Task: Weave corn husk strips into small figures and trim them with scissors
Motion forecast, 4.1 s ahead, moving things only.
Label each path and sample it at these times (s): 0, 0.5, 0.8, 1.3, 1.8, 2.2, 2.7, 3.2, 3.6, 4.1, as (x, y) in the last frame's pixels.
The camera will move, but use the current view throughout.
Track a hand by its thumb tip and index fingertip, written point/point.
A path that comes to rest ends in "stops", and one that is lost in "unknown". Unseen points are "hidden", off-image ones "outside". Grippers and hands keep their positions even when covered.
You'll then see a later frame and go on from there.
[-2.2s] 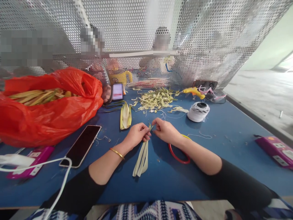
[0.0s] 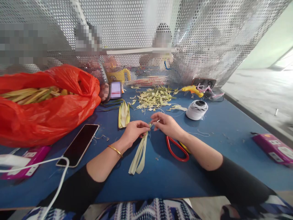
left hand: (152, 129)/(149, 128) (146, 128)/(149, 126) (145, 127)/(148, 127) (146, 126)/(147, 128) (145, 125)/(145, 128) (141, 127)/(141, 130) (143, 126)/(140, 127) (144, 126)/(142, 128) (143, 125)/(140, 127) (148, 120)/(145, 121)
right hand: (152, 126)/(150, 124) (154, 128)/(149, 126) (153, 128)/(148, 127) (151, 129)/(149, 130) (153, 126)/(152, 128) (157, 128)/(156, 131) (148, 130)/(149, 130) (152, 134)/(150, 133) (148, 131)/(148, 131) (145, 127)/(146, 128)

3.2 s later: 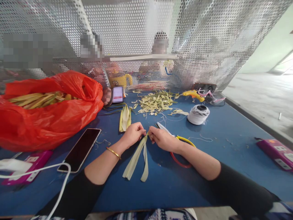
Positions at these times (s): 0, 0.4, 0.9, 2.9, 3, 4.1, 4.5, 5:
pale green corn husk strip bundle: (140, 155) (140, 154) (143, 153) (128, 111) (127, 111) (134, 109) (136, 110) (137, 112)
scissors with red and yellow handles: (175, 147) (175, 147) (175, 147) (172, 139) (170, 136) (166, 135) stops
left hand: (146, 131)/(144, 133) (145, 130)/(142, 131) (150, 125)/(147, 126) (142, 102)/(138, 105) (141, 102)/(138, 105) (143, 106)/(142, 108) (145, 108)/(144, 110) (144, 109)/(144, 112)
right hand: (154, 139)/(152, 138) (150, 136)/(150, 136) (147, 132)/(148, 133) (180, 144)/(174, 142) (174, 139)/(170, 134) (181, 120)/(152, 136) (178, 120)/(154, 136) (178, 121)/(153, 134)

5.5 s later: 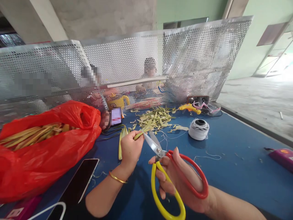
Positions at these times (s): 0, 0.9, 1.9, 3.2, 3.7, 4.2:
pale green corn husk strip bundle: (137, 136) (132, 146) (139, 148) (152, 156) (153, 154) (149, 151)
scissors with red and yellow handles: (168, 164) (173, 156) (169, 157) stops
left hand: (144, 134)/(145, 136) (143, 128)/(133, 133) (141, 125)/(144, 130) (150, 136)/(151, 132) (147, 132)/(148, 130) (144, 132)/(150, 132)
right hand: (173, 145)/(152, 163) (174, 158)/(175, 156) (160, 123)/(157, 120) (149, 130)/(155, 134) (141, 139)/(148, 146) (146, 135)/(150, 147)

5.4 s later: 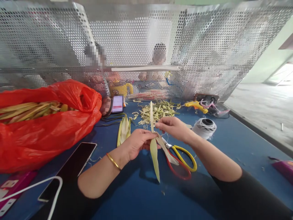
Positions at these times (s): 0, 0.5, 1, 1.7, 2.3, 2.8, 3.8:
pale green corn husk strip bundle: (155, 142) (152, 139) (155, 140) (159, 140) (158, 142) (153, 139) (143, 125)
left hand: (161, 135)/(161, 138) (157, 131)/(158, 134) (161, 135)/(163, 140) (163, 140)/(161, 136) (165, 140)/(166, 143) (157, 132)/(161, 137) (142, 120)/(145, 120)
right hand: (153, 125)/(160, 132) (157, 136)/(161, 139) (162, 129)/(162, 131) (155, 123)/(155, 126) (151, 126)/(153, 132) (156, 129)/(158, 132) (151, 137)/(150, 139)

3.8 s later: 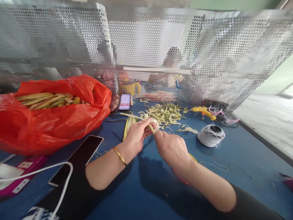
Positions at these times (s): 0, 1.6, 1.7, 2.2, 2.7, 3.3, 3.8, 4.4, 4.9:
pale green corn husk strip bundle: (150, 125) (150, 132) (147, 129) (151, 131) (162, 124) (163, 127) (163, 127) (157, 127) (156, 128)
right hand: (157, 138)/(156, 140) (154, 141)/(153, 145) (151, 144)/(150, 148) (148, 148)/(146, 148) (166, 122)/(165, 126) (164, 122)/(165, 128) (165, 121)/(165, 127) (161, 125)/(159, 129) (165, 141)/(150, 132)

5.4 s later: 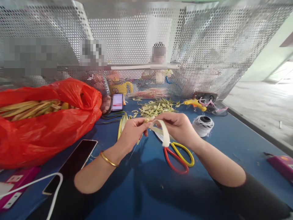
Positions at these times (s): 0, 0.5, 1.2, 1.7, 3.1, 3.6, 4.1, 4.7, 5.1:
pale green corn husk strip bundle: (154, 125) (155, 126) (152, 124) (153, 124) (154, 128) (155, 129) (155, 134) (162, 145) (160, 142)
left hand: (153, 123)/(153, 128) (160, 128)/(156, 135) (160, 130)/(154, 128) (152, 122)/(148, 122) (156, 124)/(153, 124) (158, 125)/(154, 126) (156, 130)/(158, 133) (165, 145)/(167, 148) (165, 140)/(164, 142)
right hand: (156, 123)/(153, 125) (159, 120)/(159, 125) (156, 122)/(158, 127) (159, 125)/(156, 121) (158, 124)/(162, 130) (157, 124)/(162, 131) (155, 125)/(154, 128) (164, 111)/(165, 115) (164, 111)/(164, 113)

